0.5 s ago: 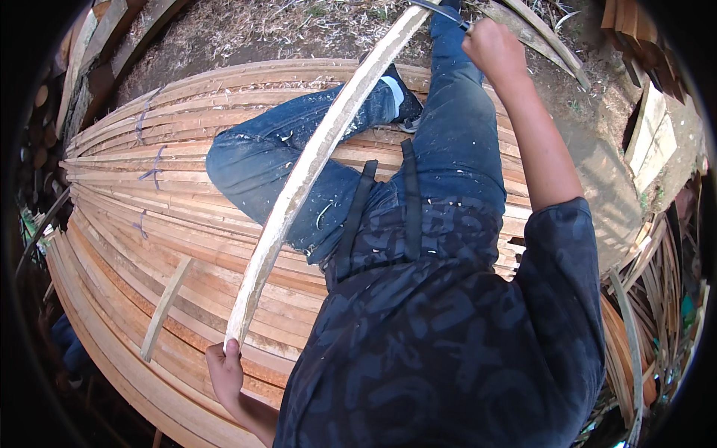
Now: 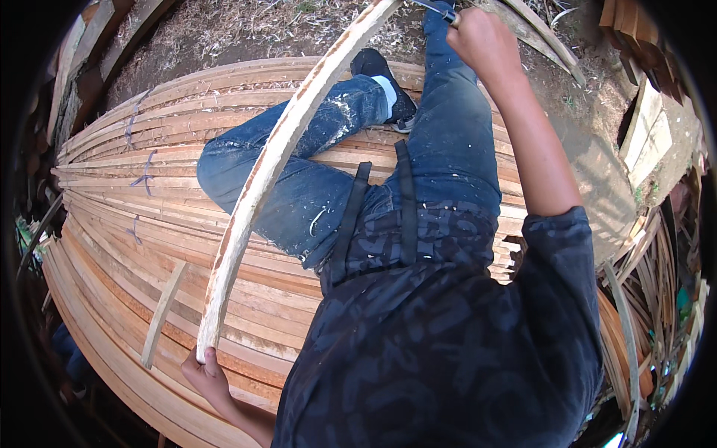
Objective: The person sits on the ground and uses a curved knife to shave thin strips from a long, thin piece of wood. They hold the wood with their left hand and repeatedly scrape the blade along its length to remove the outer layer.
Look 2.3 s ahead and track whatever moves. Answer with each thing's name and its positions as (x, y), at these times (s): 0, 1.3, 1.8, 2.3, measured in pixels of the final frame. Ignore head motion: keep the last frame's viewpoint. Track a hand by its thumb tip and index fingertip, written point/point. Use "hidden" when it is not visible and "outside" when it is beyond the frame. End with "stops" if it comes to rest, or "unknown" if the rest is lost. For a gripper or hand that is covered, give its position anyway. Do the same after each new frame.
long pale wooden strip: (269, 166) (248, 154) (236, 157) (217, 150)
curved knife: (441, 10) outside outside outside
left hand: (206, 344)/(207, 354) (166, 357)/(163, 369) (163, 366)/(157, 376) (158, 360)/(147, 367)
right hand: (456, 24)/(467, 26) outside outside outside

